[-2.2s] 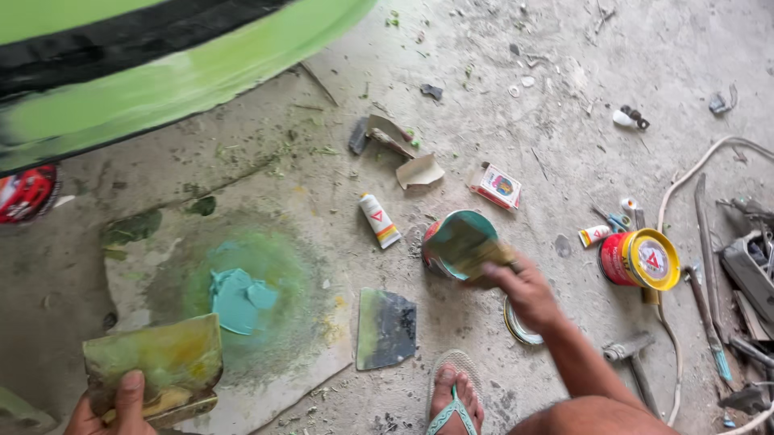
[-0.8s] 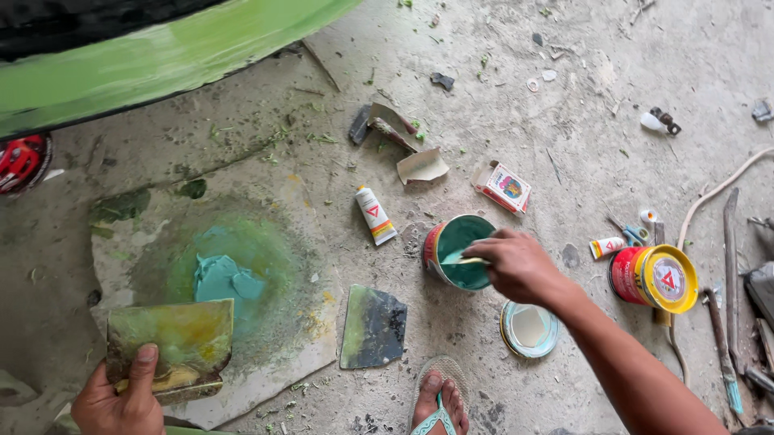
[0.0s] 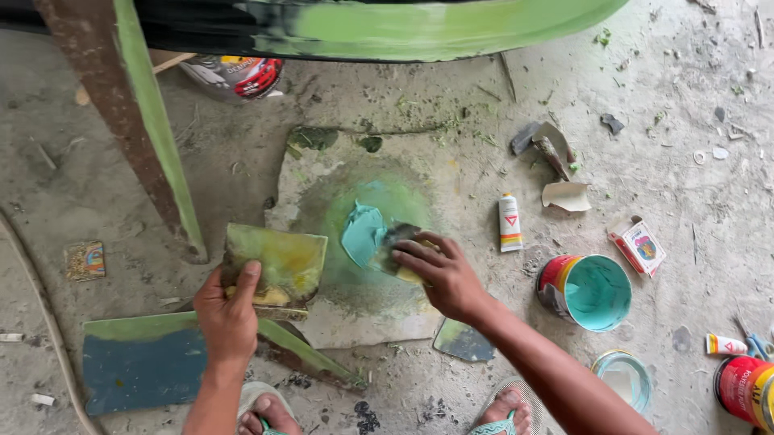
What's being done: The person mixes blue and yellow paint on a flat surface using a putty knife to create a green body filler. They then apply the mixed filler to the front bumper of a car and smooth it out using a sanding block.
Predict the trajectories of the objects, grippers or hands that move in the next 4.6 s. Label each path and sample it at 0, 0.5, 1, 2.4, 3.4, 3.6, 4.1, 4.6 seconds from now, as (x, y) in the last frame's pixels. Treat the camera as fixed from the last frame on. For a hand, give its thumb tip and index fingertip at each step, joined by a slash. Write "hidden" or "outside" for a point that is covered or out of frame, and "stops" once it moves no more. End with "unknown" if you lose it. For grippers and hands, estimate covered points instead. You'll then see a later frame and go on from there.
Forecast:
wide yellow-green stained putty knife: (276, 267) (208, 278) (183, 278) (205, 270) (218, 271) (223, 269) (217, 262) (230, 265)
smaller putty knife with wooden grip: (403, 251) (375, 240) (351, 222) (372, 240) (388, 255) (353, 239) (369, 233) (363, 225)
left hand: (254, 273)/(249, 258) (173, 274)/(191, 273) (149, 279)/(166, 270) (175, 279)/(178, 260) (191, 277)/(195, 266) (195, 278)/(205, 262) (194, 268)/(204, 261) (202, 272)/(218, 268)
right hand: (425, 266)/(397, 254) (386, 256)/(371, 251) (374, 238)/(348, 231) (394, 260)/(347, 246) (405, 275)/(375, 256) (376, 255)/(343, 255) (386, 242)/(387, 247) (369, 223)/(362, 225)

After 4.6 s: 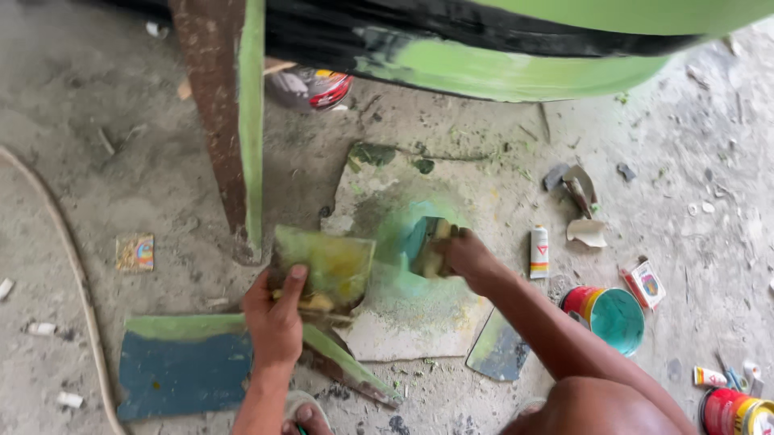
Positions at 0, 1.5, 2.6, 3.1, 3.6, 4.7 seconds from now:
wide yellow-green stained putty knife: (322, 272) (362, 273) (303, 275) (283, 275) (297, 268) (426, 302)
smaller putty knife with wooden grip: (431, 247) (623, 333) (459, 282) (427, 247) (423, 269) (523, 266)
left hand: (300, 277)/(306, 274) (355, 262)/(334, 259) (283, 283)/(279, 280) (259, 276)/(262, 266) (276, 259)/(287, 260) (410, 301)/(410, 276)
right hand: (438, 245)/(429, 246) (615, 344)/(603, 325) (458, 312)/(444, 283) (441, 260)/(422, 253) (421, 267)/(421, 269) (540, 286)/(520, 255)

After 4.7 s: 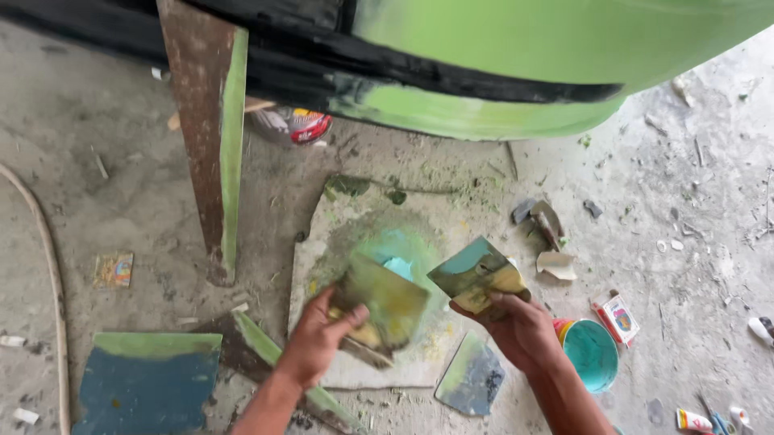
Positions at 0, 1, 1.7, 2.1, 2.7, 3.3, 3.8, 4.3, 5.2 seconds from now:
wide yellow-green stained putty knife: (381, 308) (409, 309) (413, 310) (422, 312) (411, 313) (415, 303) (491, 326) (500, 331) (460, 308)
smaller putty knife with wooden grip: (476, 277) (497, 277) (496, 299) (493, 329) (500, 297) (527, 293) (545, 360) (505, 298) (529, 335)
left hand: (364, 306)/(368, 284) (393, 306)/(397, 289) (398, 307)/(404, 288) (405, 306)/(412, 288) (392, 305)/(399, 288) (398, 301)/(405, 275) (478, 322)/(494, 296) (483, 326)/(495, 298) (444, 306)/(452, 288)
right hand: (490, 294)/(476, 267) (505, 304)/(493, 277) (501, 322)/(489, 301) (479, 321)/(462, 302) (511, 316)/(501, 286) (534, 306)/(535, 279) (530, 324)/(504, 305) (509, 298)/(501, 282) (510, 324)/(484, 302)

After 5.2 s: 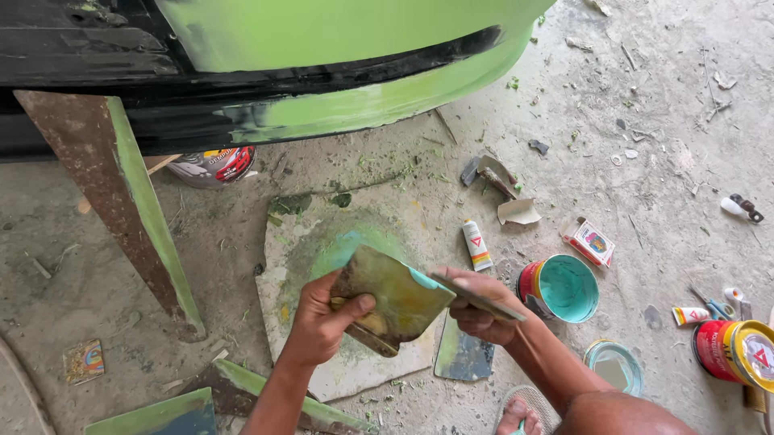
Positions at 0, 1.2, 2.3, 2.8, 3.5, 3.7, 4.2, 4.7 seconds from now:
wide yellow-green stained putty knife: (389, 297) (387, 301) (384, 301) (359, 296) (373, 284) (364, 283) (393, 311) (385, 349)
smaller putty knife with wooden grip: (478, 297) (481, 300) (474, 253) (469, 268) (473, 284) (458, 266) (430, 288) (418, 271)
left hand: (372, 301)/(378, 281) (371, 306)/(378, 288) (364, 302)/(364, 275) (342, 298)/(339, 270) (356, 292)/(360, 270) (356, 295)/(353, 276) (402, 330)/(391, 287) (381, 321)/(394, 344)
right hand: (457, 293)/(430, 280) (458, 293)/(438, 290) (489, 261)/(495, 236) (474, 275)/(485, 254) (472, 273)/(460, 254) (469, 265)/(478, 249) (434, 275)/(448, 261) (423, 263)/(424, 249)

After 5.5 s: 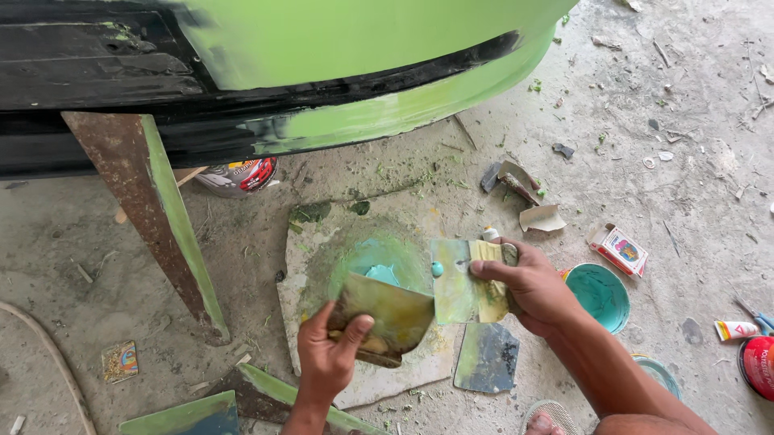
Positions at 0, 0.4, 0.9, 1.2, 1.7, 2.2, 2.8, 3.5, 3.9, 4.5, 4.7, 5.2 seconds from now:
wide yellow-green stained putty knife: (382, 318) (397, 313) (399, 316) (393, 317) (429, 330) (273, 323) (250, 330) (246, 330) (250, 328) (289, 329) (356, 335) (363, 315)
smaller putty knife with wooden grip: (467, 280) (485, 238) (453, 284) (485, 275) (412, 279) (231, 297) (200, 310) (199, 311) (204, 308) (248, 302) (316, 296) (428, 297)
white and yellow hardener tube: (492, 238) (492, 238) (492, 238) (492, 238) (492, 238) (489, 249) (400, 279) (401, 275) (403, 275) (500, 256) (510, 267) (510, 267)
left hand: (373, 323)/(372, 326) (384, 319)/(385, 297) (386, 316)/(391, 295) (379, 320)/(383, 301) (415, 336)/(410, 311) (261, 340)/(248, 316) (241, 340)/(230, 330) (242, 327)/(236, 324) (246, 329)/(236, 327) (281, 339)/(274, 328) (344, 347)/(341, 331) (359, 330)/(357, 318)
right hand: (470, 269)/(476, 255) (505, 244)/(496, 227) (474, 292)/(452, 291) (488, 290)/(471, 278) (457, 298)/(449, 288) (489, 264)/(494, 241) (401, 284)/(408, 279) (399, 276)/(407, 276) (398, 277)/(407, 277) (482, 264)/(492, 248) (430, 314)/(421, 295) (438, 297)/(440, 281)

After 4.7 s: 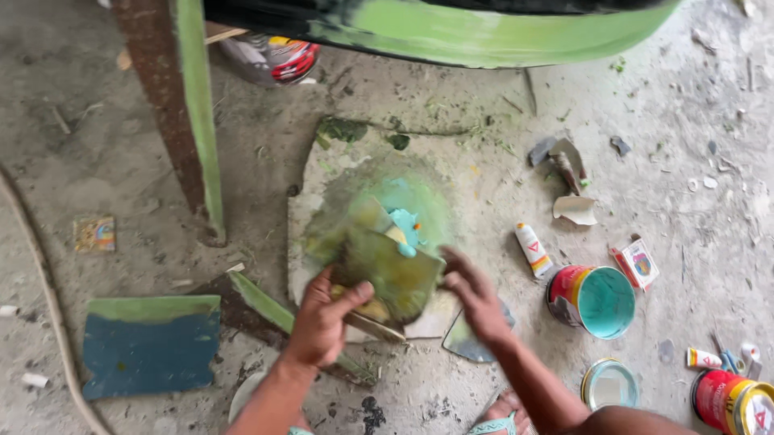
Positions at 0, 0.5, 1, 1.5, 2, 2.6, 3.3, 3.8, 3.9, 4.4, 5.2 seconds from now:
wide yellow-green stained putty knife: (387, 282) (397, 262) (338, 287) (248, 302) (258, 274) (230, 264) (242, 256) (249, 260) (252, 256) (252, 256) (260, 249)
smaller putty knife with wooden grip: (352, 227) (462, 259) (526, 253) (447, 260) (417, 232) (399, 236) (403, 232) (403, 240) (407, 234) (413, 252) (403, 229)
left hand: (372, 290)/(371, 272) (390, 277)/(389, 263) (328, 296)/(334, 266) (239, 309)/(225, 287) (243, 290)/(238, 263) (214, 282)/(208, 253) (223, 275)/(216, 245) (230, 272)/(224, 242) (233, 272)/(230, 246) (237, 271)/(234, 242) (245, 265)/(237, 233)
right hand: (456, 276)/(449, 255) (476, 263)/(477, 247) (530, 251)/(522, 236) (449, 251)/(455, 255) (422, 229)/(426, 227) (405, 266)/(379, 244) (410, 252)/(385, 239) (410, 257)/(386, 241) (414, 250)/(386, 241) (423, 268)/(392, 258) (419, 242)/(412, 240)

